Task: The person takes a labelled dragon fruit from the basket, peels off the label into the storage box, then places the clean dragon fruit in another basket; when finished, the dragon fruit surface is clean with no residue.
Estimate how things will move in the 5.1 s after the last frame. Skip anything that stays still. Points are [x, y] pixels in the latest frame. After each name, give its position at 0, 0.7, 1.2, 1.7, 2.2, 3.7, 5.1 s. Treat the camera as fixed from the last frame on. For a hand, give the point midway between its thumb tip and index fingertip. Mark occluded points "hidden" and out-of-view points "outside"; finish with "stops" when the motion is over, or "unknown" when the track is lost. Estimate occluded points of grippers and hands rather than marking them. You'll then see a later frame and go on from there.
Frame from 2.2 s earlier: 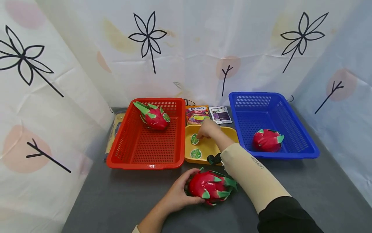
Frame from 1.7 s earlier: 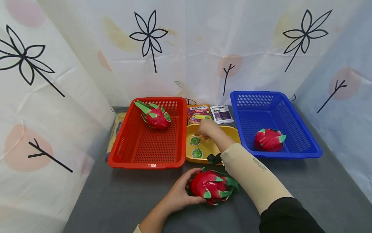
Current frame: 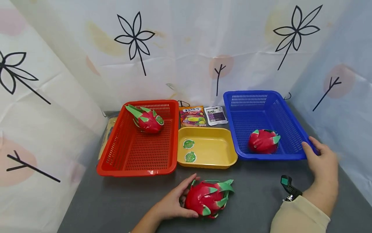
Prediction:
dragon fruit with short green tips: [206, 198] [216, 210] [243, 154] [253, 104] [250, 111] [244, 123] [244, 123]
left hand: [197, 193] [205, 204] [230, 152] [247, 105] [247, 110] [236, 110] [98, 157]

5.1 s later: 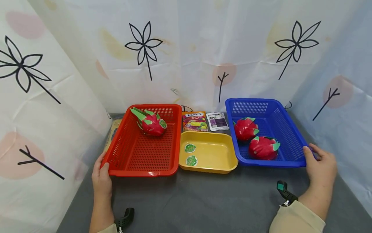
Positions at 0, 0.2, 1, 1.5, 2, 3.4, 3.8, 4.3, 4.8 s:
dragon fruit with long green tips: [152, 124] [152, 124] [152, 124] [152, 124] [152, 124] [141, 129] [148, 127] [189, 141] [234, 175]
round green sticker: [163, 124] [163, 124] [163, 124] [163, 124] [163, 124] [144, 129] [154, 128] [199, 146] [246, 187]
right hand: [312, 146] [313, 140] [233, 120] [183, 109] [156, 112] [141, 117] [152, 113] [203, 126] [254, 166]

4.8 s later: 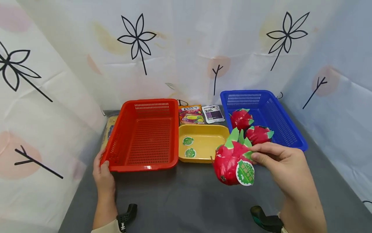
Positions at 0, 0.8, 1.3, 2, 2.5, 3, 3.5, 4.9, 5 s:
dragon fruit with long green tips: [233, 162] [221, 184] [214, 180] [213, 179] [211, 179] stops
round green sticker: [245, 173] [224, 189] [213, 184] [211, 181] [209, 179] [207, 177] [208, 177] [212, 165] [213, 159]
left hand: [102, 155] [101, 155] [100, 155] [198, 173] [210, 179] stops
right hand: [252, 152] [229, 176] [220, 172] [218, 170] [215, 167] [217, 179] [213, 179] [215, 169] [217, 161]

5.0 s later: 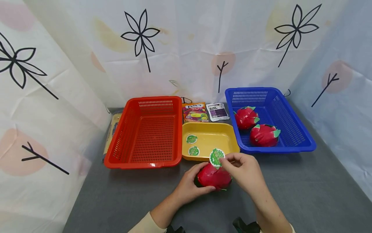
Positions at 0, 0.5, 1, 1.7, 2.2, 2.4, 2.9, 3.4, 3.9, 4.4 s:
dragon fruit with long green tips: [214, 177] [214, 176] [213, 175] [214, 176] [213, 179] [213, 179] [213, 181] [215, 183] [229, 180] [260, 116]
round green sticker: [217, 158] [210, 127] [207, 141] [208, 144] [208, 144] [208, 144] [208, 144] [208, 144] [208, 144] hidden
left hand: [212, 176] [211, 176] [210, 176] [210, 176] [211, 179] [211, 179] [213, 182] [211, 183] [218, 177] [248, 115]
right hand: [220, 160] [211, 128] [209, 140] [208, 133] [249, 116] [276, 117] [304, 130] stops

